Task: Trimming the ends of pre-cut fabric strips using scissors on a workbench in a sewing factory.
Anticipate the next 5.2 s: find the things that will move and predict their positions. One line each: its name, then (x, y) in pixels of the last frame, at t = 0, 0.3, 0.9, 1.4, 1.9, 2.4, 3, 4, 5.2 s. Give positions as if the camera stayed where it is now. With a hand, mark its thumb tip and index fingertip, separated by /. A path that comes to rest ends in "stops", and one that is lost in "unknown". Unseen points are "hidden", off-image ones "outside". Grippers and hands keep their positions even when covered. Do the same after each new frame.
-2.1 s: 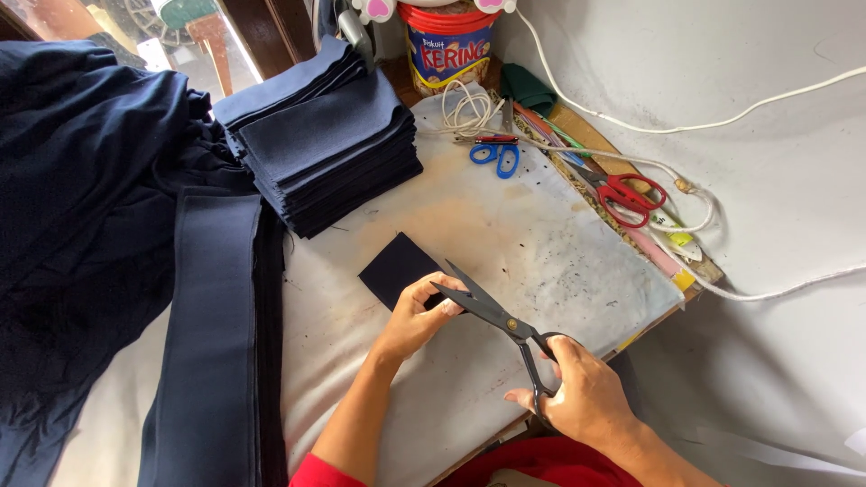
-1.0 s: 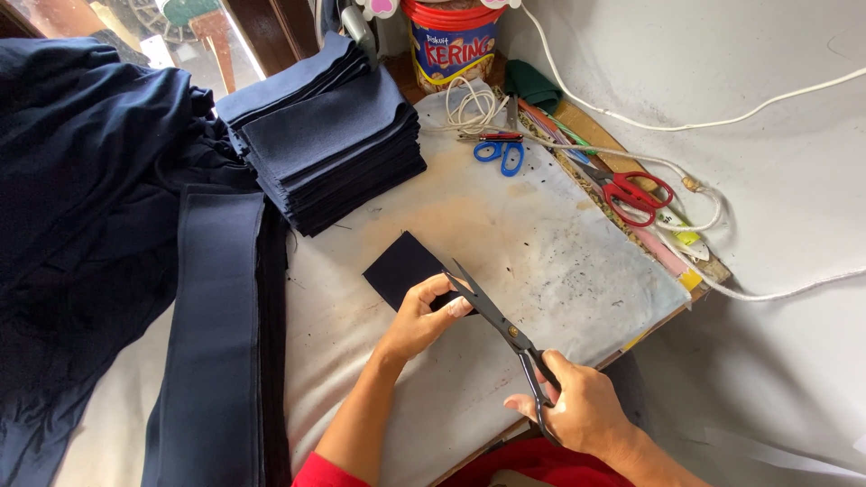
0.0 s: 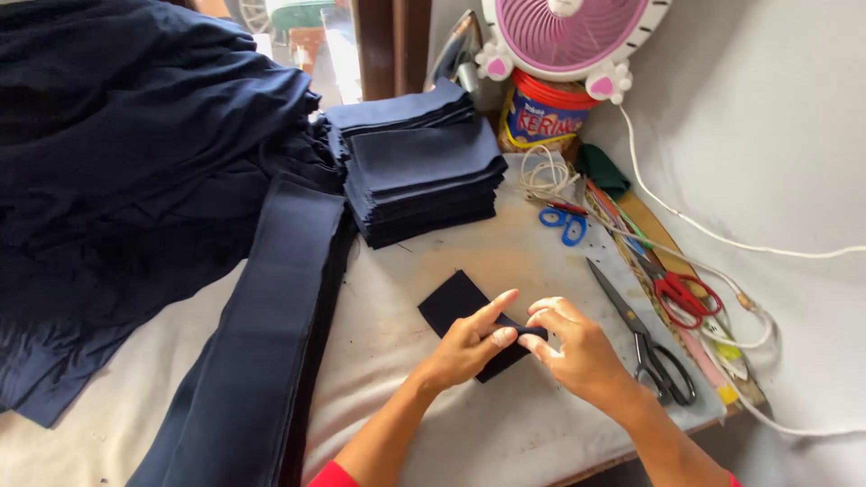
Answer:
folded navy fabric piece: (467, 314) (476, 268) (423, 143) (417, 147) stops
long navy fabric strip: (260, 331) (260, 331) (260, 331) (260, 331) (260, 331) (266, 326) (417, 333) (502, 384) (535, 284)
left hand: (506, 332)/(510, 291) (440, 273)/(455, 258) (441, 273)/(459, 268) (448, 273)/(461, 268) (457, 290)/(455, 273) (451, 283)/(456, 265) (458, 307)/(492, 284) (507, 373)/(506, 360) (532, 341)/(494, 283)
right hand: (528, 339)/(530, 327) (499, 244)/(499, 236) (484, 131)/(493, 130) (388, 175)/(381, 178) (338, 200)/(340, 188) (331, 203)/(341, 196) (538, 196)/(530, 189) (524, 346)/(506, 311) (598, 364)/(595, 353)

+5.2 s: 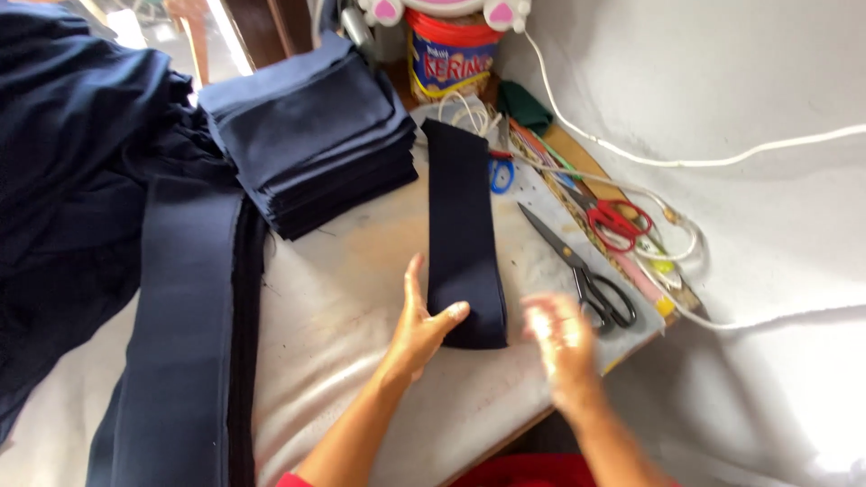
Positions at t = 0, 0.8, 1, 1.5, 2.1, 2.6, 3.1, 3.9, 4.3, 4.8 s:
large black tailor's scissors: (572, 260) (562, 334) (557, 400) (538, 414) (536, 408) (534, 403) (536, 386) (534, 386) (538, 365) (537, 365)
left hand: (469, 303)/(424, 250) (468, 327)/(468, 293) (484, 334)/(486, 300) (488, 344)/(486, 303) (490, 346)/(488, 303) (488, 343)/(477, 291) (493, 346)/(482, 293) (494, 346)/(484, 293) (497, 350)/(489, 295) (497, 353)/(488, 292)
right hand: (538, 309)/(534, 299) (580, 384)/(565, 376) (563, 456)/(553, 452) (552, 481)/(526, 475) (542, 462)/(527, 468) (527, 455)/(545, 481) (542, 443)/(526, 454) (530, 437)/(534, 462) (541, 414)/(529, 439) (532, 410)/(526, 434)

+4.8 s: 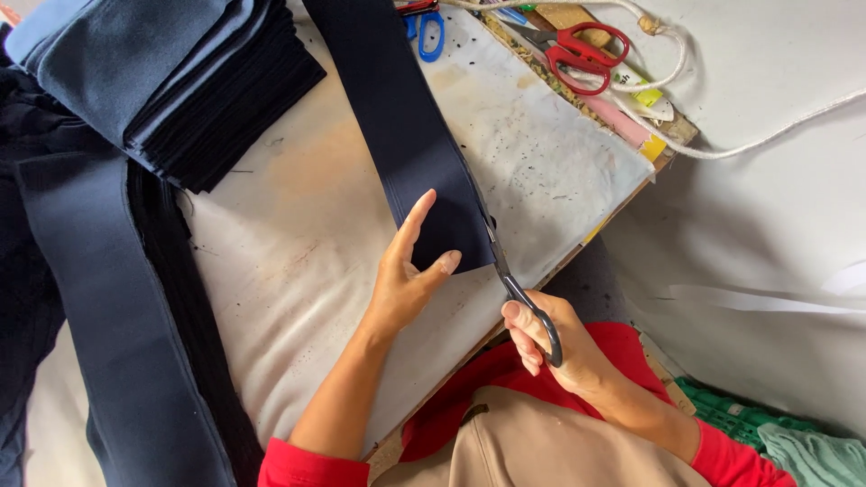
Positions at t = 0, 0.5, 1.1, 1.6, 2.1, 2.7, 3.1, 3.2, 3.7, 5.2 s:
long navy fabric strip: (409, 142) (408, 149) (410, 151) (413, 162) (411, 163) (425, 175) (423, 176) (423, 176) (431, 187) (439, 207)
left hand: (456, 256)/(430, 192) (451, 254)/(429, 193) (453, 255)/(421, 187) (458, 261)/(419, 185) (444, 246)/(421, 190) (447, 257)/(420, 189) (436, 238)/(418, 193) (434, 240)/(418, 193) (446, 256)/(411, 186) (447, 258)/(414, 187)

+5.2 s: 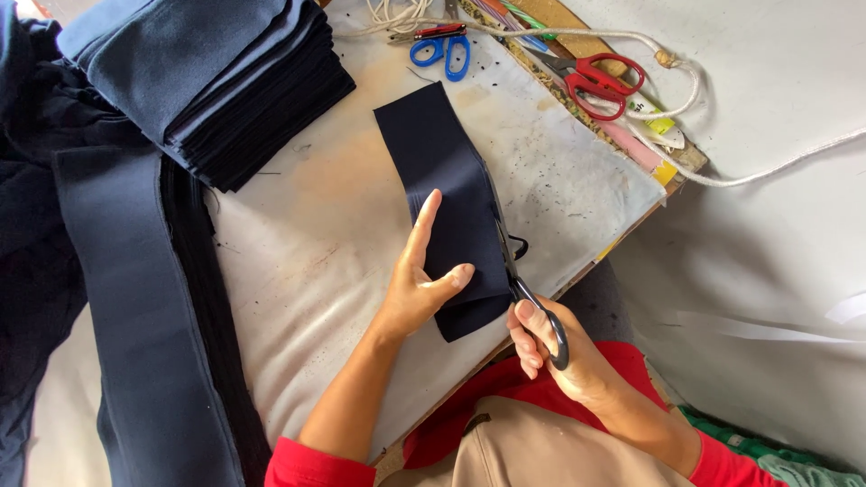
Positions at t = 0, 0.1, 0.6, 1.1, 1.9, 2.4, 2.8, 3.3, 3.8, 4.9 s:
large black tailor's scissors: (509, 264) (508, 264) (506, 265) (509, 265) (511, 270) (511, 269) (513, 276) (515, 276) (509, 269) (506, 282)
long navy fabric strip: (461, 216) (461, 217) (457, 217) (466, 230) (466, 240) (466, 241) (469, 247) (470, 251) (466, 249) (463, 264)
left hand: (466, 266)/(437, 196) (467, 265)/(437, 196) (451, 242)/(440, 202) (466, 269)/(441, 198) (463, 270)/(437, 196) (464, 268)/(438, 196) (460, 269)/(441, 196) (465, 273)/(438, 195) (458, 263)/(433, 193) (443, 239)/(428, 196)
right hand: (518, 303)/(509, 330) (516, 303)/(512, 332) (511, 318)/(515, 341) (519, 306)/(510, 333) (520, 313)/(513, 338) (510, 309)/(514, 337) (515, 312)/(524, 338) (513, 310)/(530, 337) (517, 315)/(508, 335) (510, 326)/(517, 344)

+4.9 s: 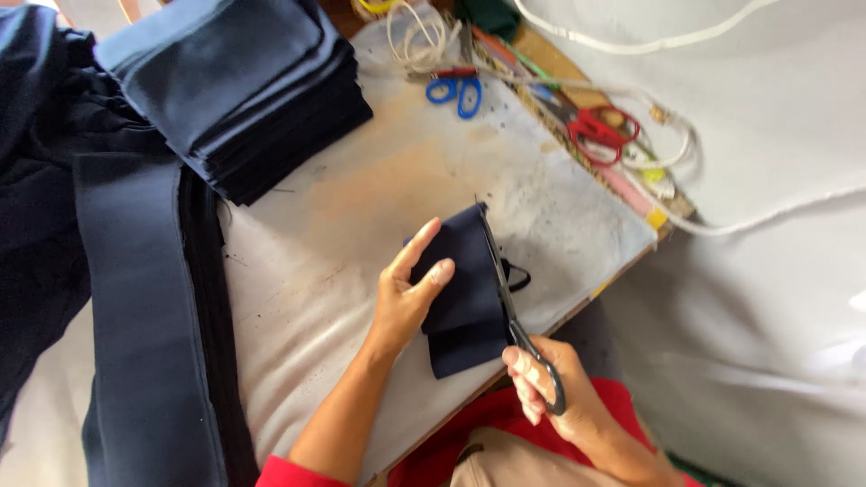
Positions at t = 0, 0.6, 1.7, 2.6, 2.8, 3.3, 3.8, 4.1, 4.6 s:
large black tailor's scissors: (509, 308) (511, 299) (515, 288) (512, 281) (510, 279) (533, 171) stops
long navy fabric strip: (468, 288) (456, 263) (469, 272) (466, 273) (463, 271) (386, 259) (375, 255) (379, 262) (400, 264)
left hand: (451, 263)/(438, 221) (451, 273)/(413, 209) (464, 291)/(436, 218) (460, 288)/(432, 216) (459, 285)/(429, 214) (338, 221)/(265, 191) (308, 212)/(249, 187) (311, 216)/(265, 184) (328, 227)/(371, 192)
right hand: (508, 352)/(514, 371) (512, 331)/(501, 353) (521, 313)/(502, 345) (507, 326)/(517, 353) (510, 327)/(520, 352) (554, 216)/(548, 195) (564, 355)/(555, 342) (500, 347)/(497, 347) (416, 219)/(407, 211)

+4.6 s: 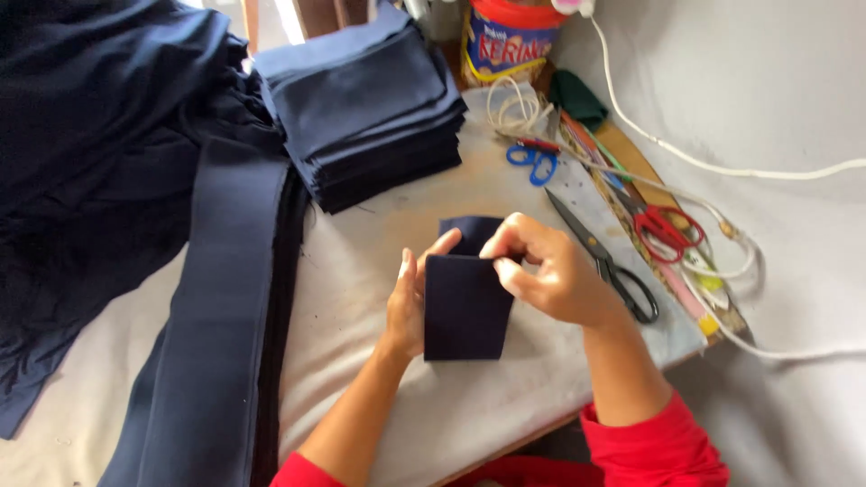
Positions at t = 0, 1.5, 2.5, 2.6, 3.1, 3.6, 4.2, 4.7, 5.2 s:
long navy fabric strip: (465, 306) (454, 303) (459, 299) (458, 298) (458, 300) (458, 301) (452, 294) (455, 309) (456, 301)
left hand: (406, 255)/(448, 233) (422, 262)/(427, 256) (401, 243)/(407, 246) (402, 236)/(408, 239) (437, 257)/(439, 255) (391, 247)/(396, 247) (378, 253)/(352, 243) (449, 258)/(445, 242) (436, 256)/(442, 245)
right hand: (497, 269)/(491, 260) (478, 249)/(471, 249) (490, 247)/(483, 250) (491, 248)/(484, 250) (487, 247)/(481, 250) (488, 252)/(483, 257) (489, 296)/(488, 303) (475, 265)/(469, 264) (475, 250)/(474, 249)

